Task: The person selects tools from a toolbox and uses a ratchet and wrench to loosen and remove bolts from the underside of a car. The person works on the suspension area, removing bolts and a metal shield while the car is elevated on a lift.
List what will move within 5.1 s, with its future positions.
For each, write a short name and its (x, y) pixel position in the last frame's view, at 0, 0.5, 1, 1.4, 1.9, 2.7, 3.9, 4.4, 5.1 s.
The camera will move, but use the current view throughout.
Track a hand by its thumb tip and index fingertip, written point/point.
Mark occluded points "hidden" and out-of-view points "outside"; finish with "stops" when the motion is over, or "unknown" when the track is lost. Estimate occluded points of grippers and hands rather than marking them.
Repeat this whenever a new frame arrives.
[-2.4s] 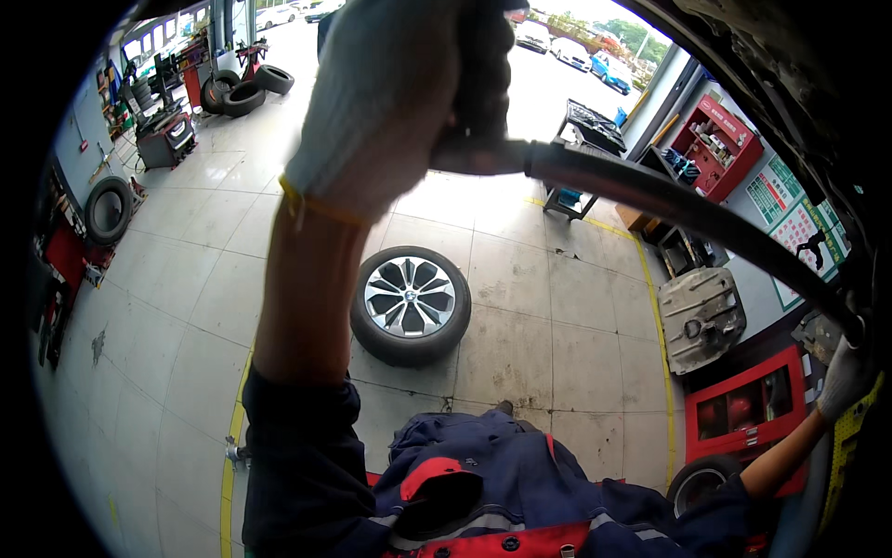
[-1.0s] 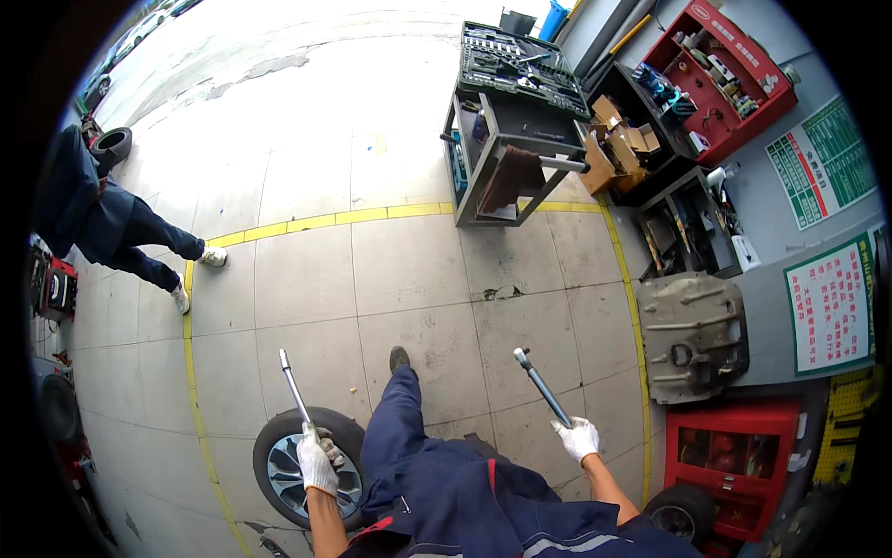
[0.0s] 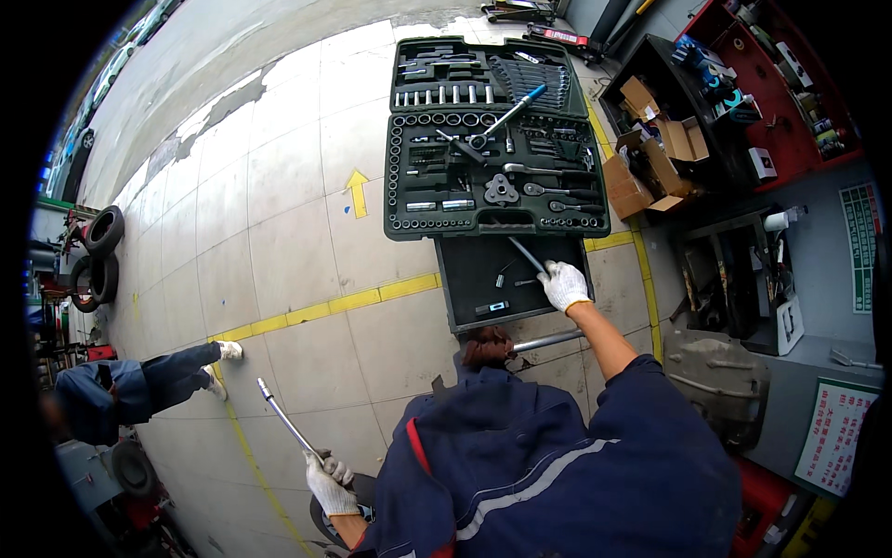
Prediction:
chrome extension bar with socket: (290, 424) (319, 428) (333, 466) (333, 472) outside outside outside outside outside
long torque wrench with red handle: (546, 275) (566, 281) (566, 281) (566, 281) hidden hidden hidden hidden hidden
ratchet with black handle: (546, 170) (546, 170) (543, 172) (545, 174) outside outside outside outside outside
left hand: (301, 453)/(322, 454) (329, 458)/(353, 459) (348, 494)/(370, 488) (350, 497)/(366, 491) outside outside outside outside outside
right hand: (541, 273)/(548, 265) (517, 184)/(517, 177) (585, 178)/(582, 162) (574, 181)/(579, 169) (361, 532)/(352, 512) outside outside outside outside

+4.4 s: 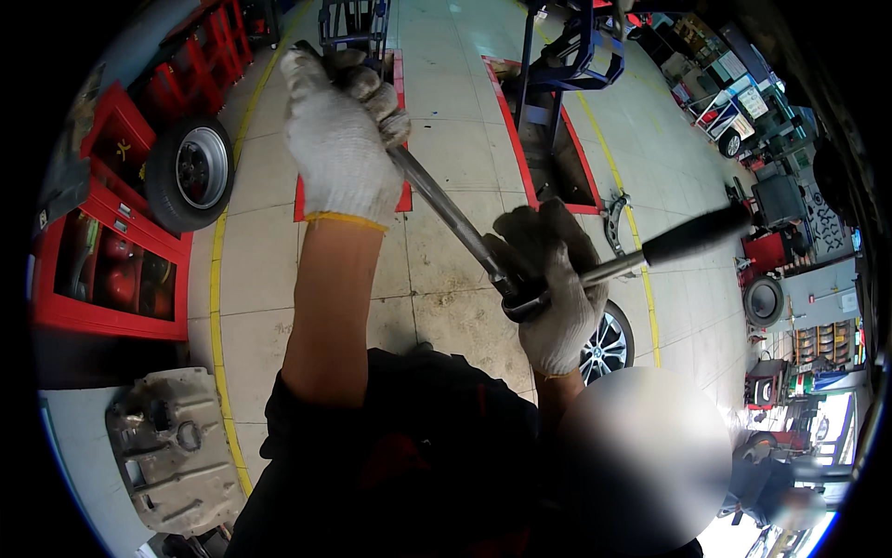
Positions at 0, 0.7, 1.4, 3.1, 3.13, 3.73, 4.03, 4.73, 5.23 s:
chrome extension bar with socket: (425, 188) (630, 47) hidden hidden hidden hidden hidden hidden hidden
ratchet with black handle: (627, 262) (707, 242) hidden hidden hidden hidden hidden hidden hidden
left hand: (286, 54)/(343, 62) outside unknown
right hand: (561, 248)/(542, 206) (609, 202)/(614, 143) unknown

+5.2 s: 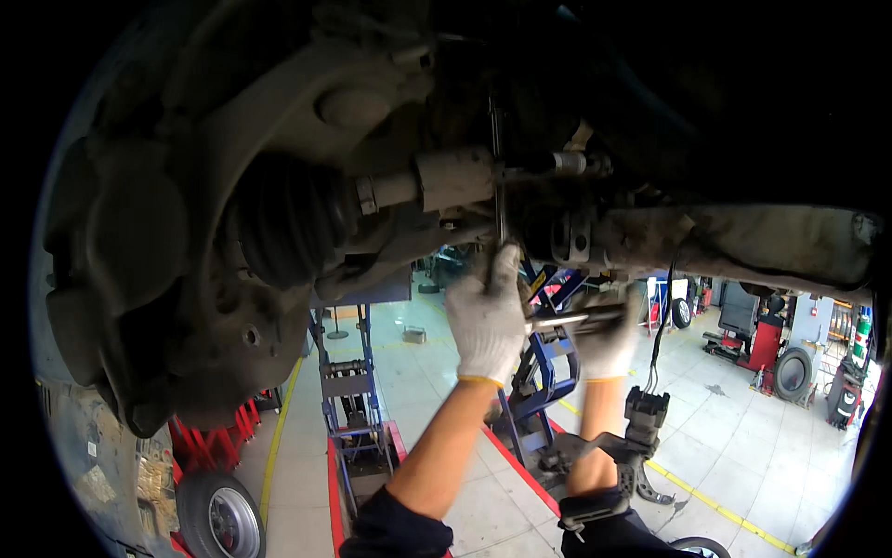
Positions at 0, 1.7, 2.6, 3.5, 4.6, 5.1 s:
chrome extension bar with socket: (500, 206) (517, 221) (494, 207) hidden (528, 225) (506, 211)
ratchet with black handle: (564, 321) (524, 329) (582, 321) (522, 319) (601, 311) (601, 340)
wired sensor with bracket and link arm: (624, 449) (624, 449) (624, 449) (633, 187) hidden hidden
left hand: (511, 252)/(516, 258) (523, 173)/(524, 200) (496, 181)/(500, 216) (547, 200)/(576, 121) unknown
right hand: (633, 285)/(616, 299) (537, 283)/(521, 278) (536, 277)/(510, 288) (548, 274)/(523, 273) (568, 271)/(534, 270) (528, 284)/(510, 285)

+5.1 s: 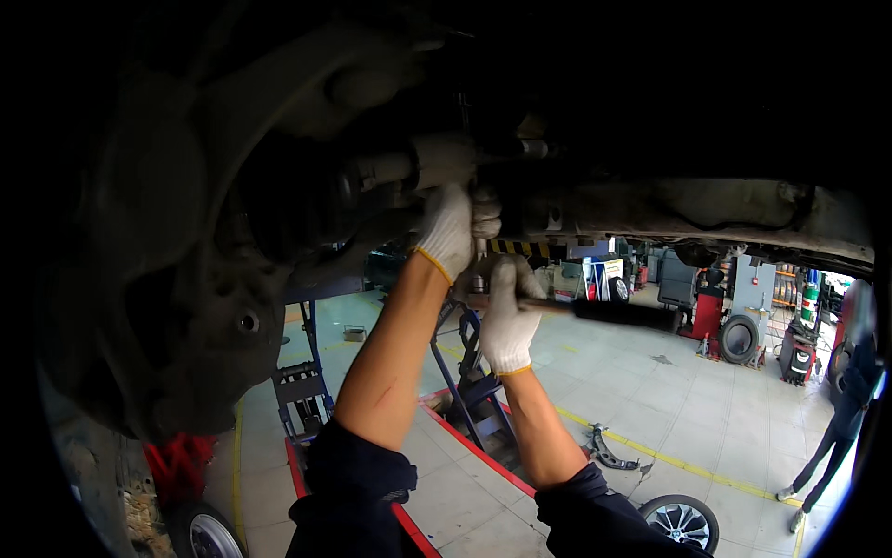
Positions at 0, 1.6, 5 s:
chrome extension bar with socket: (474, 195) (489, 189) (527, 291)
ratchet with black handle: (571, 307) (450, 339) (615, 463)
left hand: (464, 176)/(479, 196) (480, 147)/(489, 168) (505, 142)/(484, 118)
right hand: (500, 261)/(483, 263) (482, 272)/(478, 269) (543, 416)/(525, 418)

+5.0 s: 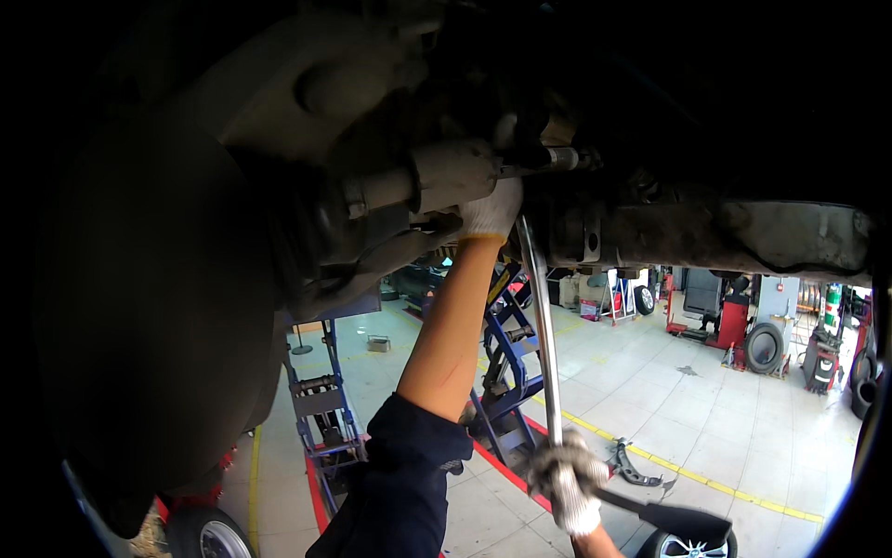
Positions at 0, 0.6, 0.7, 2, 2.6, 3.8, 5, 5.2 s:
chrome extension bar with socket: (544, 321) (558, 406) (561, 411) (550, 430) (556, 431) (557, 434) stops
ratchet with black handle: (634, 508) (670, 502) (672, 497) (653, 503) stops
left hand: (515, 152)/(491, 126) (464, 79)/(424, 70) (465, 70)/(425, 63) (448, 74)/(431, 99) (447, 68)/(441, 101) (451, 67)/(438, 90) (464, 75)/(437, 89) (463, 76)/(433, 90)
right hand: (558, 459)/(539, 460) (607, 494)/(591, 496) (608, 494)/(591, 497) (588, 509)/(565, 508) (589, 511)/(568, 508) (587, 518)/(567, 510) (588, 513)/(570, 510) (589, 511)/(570, 509)

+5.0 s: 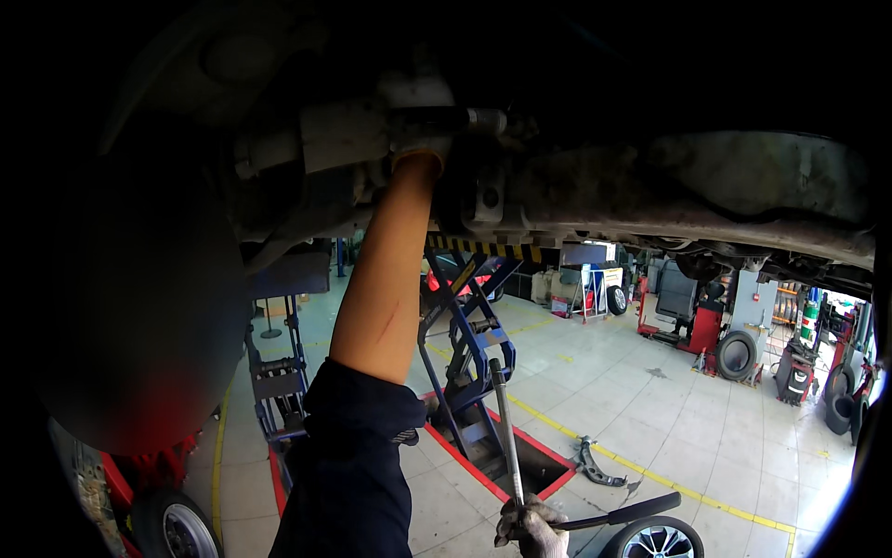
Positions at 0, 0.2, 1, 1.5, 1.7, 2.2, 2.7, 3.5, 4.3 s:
chrome extension bar with socket: (507, 432) (505, 432) (508, 435) (513, 438) (515, 437) (514, 437) (514, 440) (608, 442) (653, 359)
ratchet with black handle: (602, 520) (601, 518) (601, 519) (605, 522) (606, 522) (604, 519) (602, 521) (615, 542) (683, 424)
left hand: (420, 48)/(398, 63) (420, 48)/(395, 64) (416, 41)/(391, 61) (408, 44)/(396, 66) (411, 48)/(403, 79) (420, 42)/(394, 61) (418, 44)/(383, 36) (577, 393)/(582, 405) (648, 321)/(661, 330)
right hand: (527, 519)/(510, 512) (528, 516)/(510, 511) (526, 520)/(511, 516) (531, 522)/(516, 515) (531, 522)/(517, 515) (531, 521)/(515, 512) (530, 523)/(513, 516) (576, 514)/(572, 506) (658, 416)/(647, 401)

